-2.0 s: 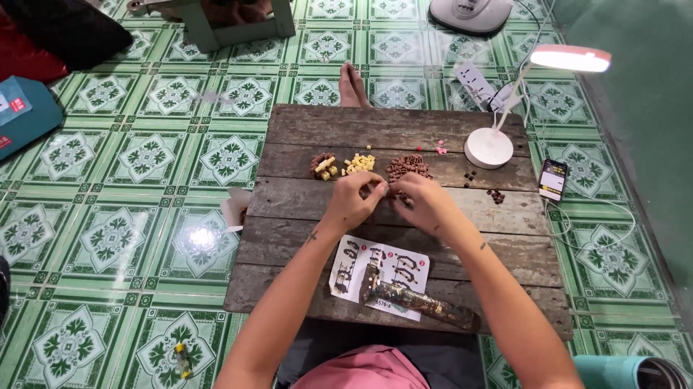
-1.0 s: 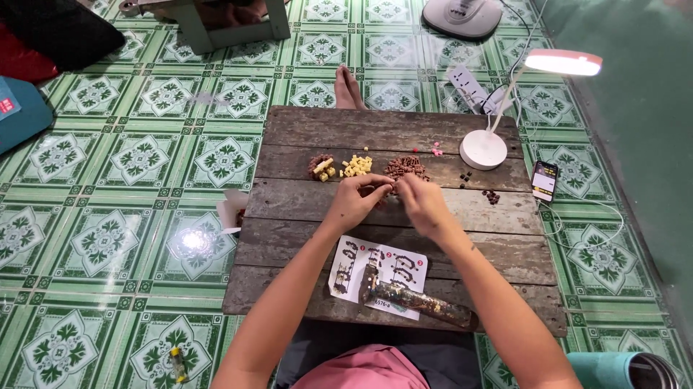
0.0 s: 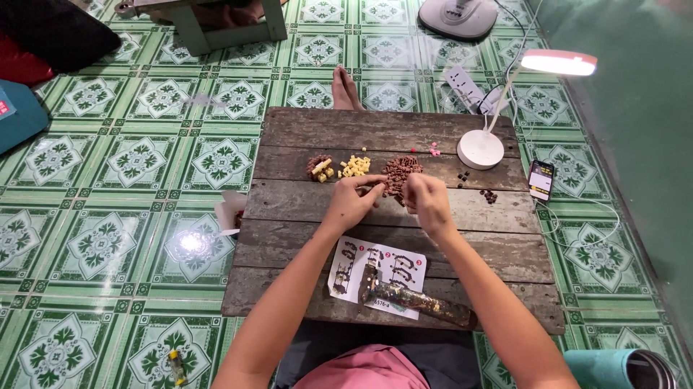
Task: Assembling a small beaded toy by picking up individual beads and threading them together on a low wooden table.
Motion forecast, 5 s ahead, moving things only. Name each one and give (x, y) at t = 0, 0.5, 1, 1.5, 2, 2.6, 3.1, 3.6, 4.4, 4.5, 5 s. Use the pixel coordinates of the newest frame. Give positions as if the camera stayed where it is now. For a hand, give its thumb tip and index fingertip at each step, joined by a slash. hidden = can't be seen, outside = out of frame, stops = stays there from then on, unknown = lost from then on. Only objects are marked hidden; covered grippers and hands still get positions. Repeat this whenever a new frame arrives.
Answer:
right hand: (411, 176)/(410, 201) (397, 185)/(398, 197) (415, 179)/(404, 189) (389, 188)/(392, 203) (425, 172)/(408, 182) (378, 196)/(380, 205) (402, 185)/(408, 197) (392, 188)/(396, 203) (408, 173)/(410, 198) (392, 190)/(395, 196) (385, 198)/(394, 204)

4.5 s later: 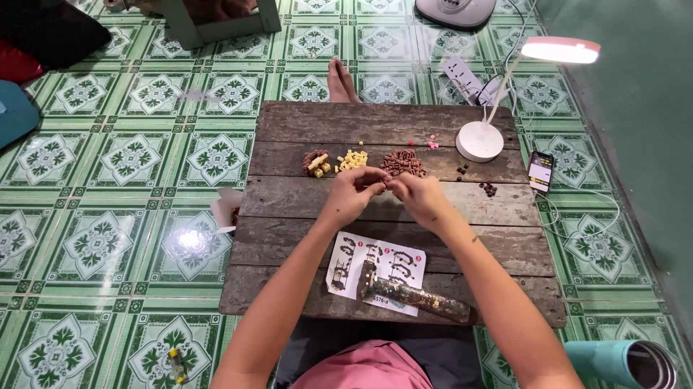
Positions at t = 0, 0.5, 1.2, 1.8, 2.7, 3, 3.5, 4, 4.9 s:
brown block toy with yellow feet: (316, 163) (316, 163) (316, 163) (316, 163) (316, 163) (315, 161) (356, 169) (367, 173) (345, 211)
left hand: (385, 184)/(389, 172) (382, 184)/(384, 174) (391, 188)/(387, 180) (397, 192)/(393, 183) (302, 144)/(309, 146) (324, 169)/(317, 149) (359, 166)/(355, 151) (363, 171)/(365, 159) (325, 144)/(331, 141)
right hand: (390, 184)/(394, 190) (384, 192)/(392, 199) (390, 178)/(389, 203) (396, 183)/(394, 195) (389, 154)/(400, 160) (390, 159)/(397, 159) (375, 175)/(375, 141) (365, 182)/(367, 164) (348, 222)/(346, 195)

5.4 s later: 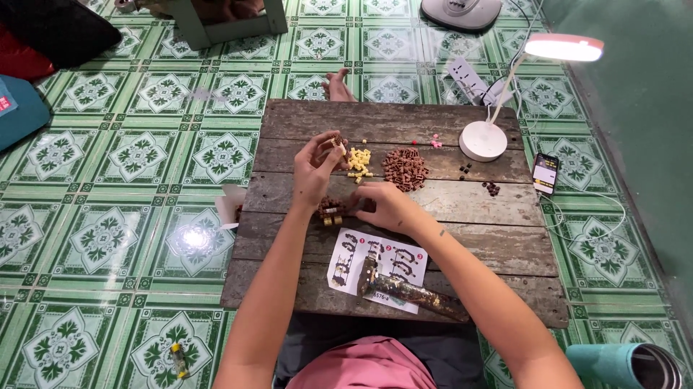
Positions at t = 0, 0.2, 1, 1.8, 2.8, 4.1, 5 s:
brown and white block section: (336, 150) (335, 152) (348, 157) (371, 168) (370, 168) (363, 164) (370, 166)
left hand: (339, 147)/(339, 132) (341, 148)/(341, 135) (354, 158)/(352, 136) (370, 167)/(377, 153) (367, 168)/(375, 151) (362, 159)/(364, 155) (372, 166)/(372, 160)
right hand: (353, 216)/(351, 203) (350, 223)/(347, 213) (367, 186)/(364, 181) (370, 175)/(369, 163) (370, 175)/(371, 165) (376, 176)/(372, 174) (379, 167)/(382, 166)

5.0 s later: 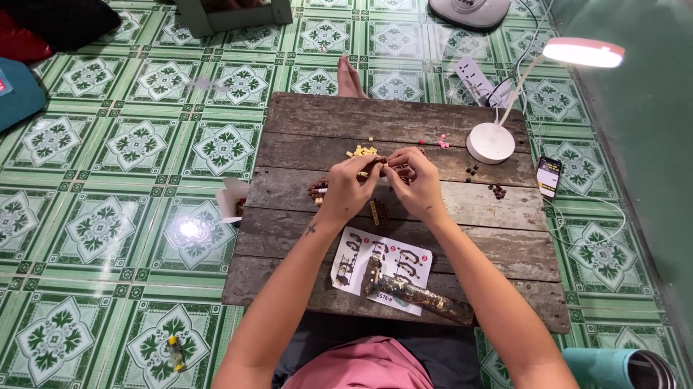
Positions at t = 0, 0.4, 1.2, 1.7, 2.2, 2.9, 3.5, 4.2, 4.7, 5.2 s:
brown and white block section: (378, 164) (369, 164) (380, 164) (350, 157) (354, 148) (368, 160) (381, 169) (375, 167) stops
left hand: (380, 164)/(380, 159) (371, 157)/(373, 150) (376, 167)/(388, 149) (355, 154)/(360, 134) (354, 150)/(355, 133) (375, 165)/(373, 149) (383, 169)/(388, 156) (378, 163)/(382, 155) (381, 169)/(381, 152) (383, 169)/(385, 148)
right hand: (386, 166)/(389, 165) (389, 168)/(391, 170) (385, 171)/(384, 163) (383, 175)/(379, 170) (374, 165)/(370, 152) (383, 169)/(379, 170) (392, 166)/(390, 158) (401, 170)/(401, 164) (390, 173)/(388, 167) (392, 174)/(389, 170)

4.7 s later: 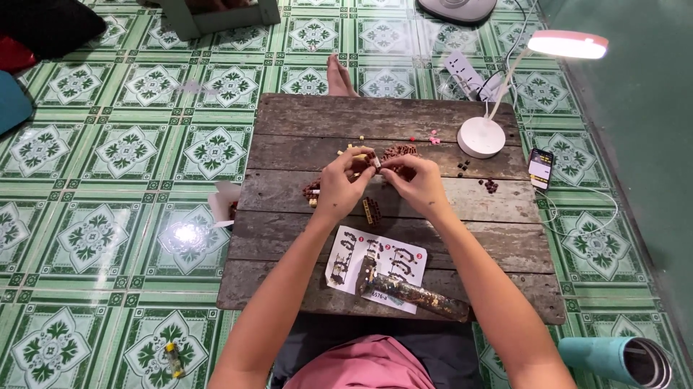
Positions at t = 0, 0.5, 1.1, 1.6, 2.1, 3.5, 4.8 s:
brown and white block section: (367, 162) (369, 162) (360, 160) (372, 165) (367, 167) (375, 168) (376, 177)
left hand: (372, 166)/(372, 149) (375, 167)/(375, 145) (366, 165)/(366, 142) (375, 166)/(377, 147) (372, 163)/(374, 154) (373, 164)/(378, 156) (385, 177)/(390, 171)
right hand: (381, 171)/(379, 164) (383, 171)/(381, 168) (390, 167)/(394, 159) (386, 167)/(387, 159) (380, 173)/(379, 169) (386, 167)/(383, 162) (479, 215)/(475, 206)

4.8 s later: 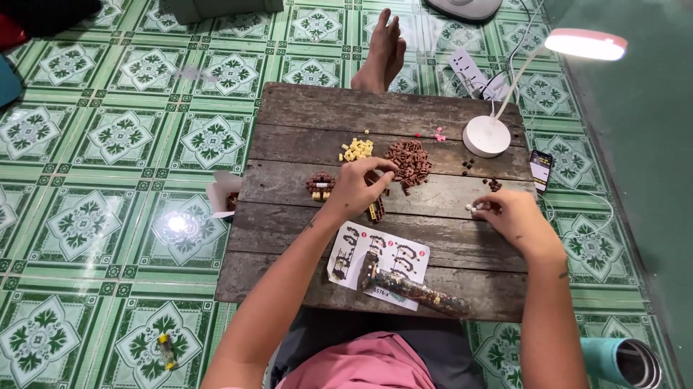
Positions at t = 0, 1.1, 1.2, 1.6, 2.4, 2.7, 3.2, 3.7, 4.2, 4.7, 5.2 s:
brown block section with yellow stripe: (376, 211) (376, 211) (376, 211) (376, 211) (376, 211) (376, 211) (376, 211) (376, 211) (376, 211) (375, 204) (403, 199)
left hand: (391, 173)/(395, 167) (383, 163)/(386, 151) (385, 164)/(388, 153) (385, 164)/(389, 152) (384, 168)/(389, 155) (383, 170)/(389, 159) (385, 167)/(389, 157) (381, 168)/(386, 151) (388, 166)/(388, 161) (381, 159)/(380, 156) (394, 176)/(397, 172)
right hand: (481, 214)/(478, 205) (391, 165)/(392, 153) (393, 166)/(395, 156) (410, 161)/(409, 150) (409, 157)/(405, 148) (394, 169)/(393, 160) (402, 166)/(399, 161) (391, 175)/(387, 170) (395, 171)/(386, 163) (382, 199)/(383, 189) (399, 201)/(398, 193)

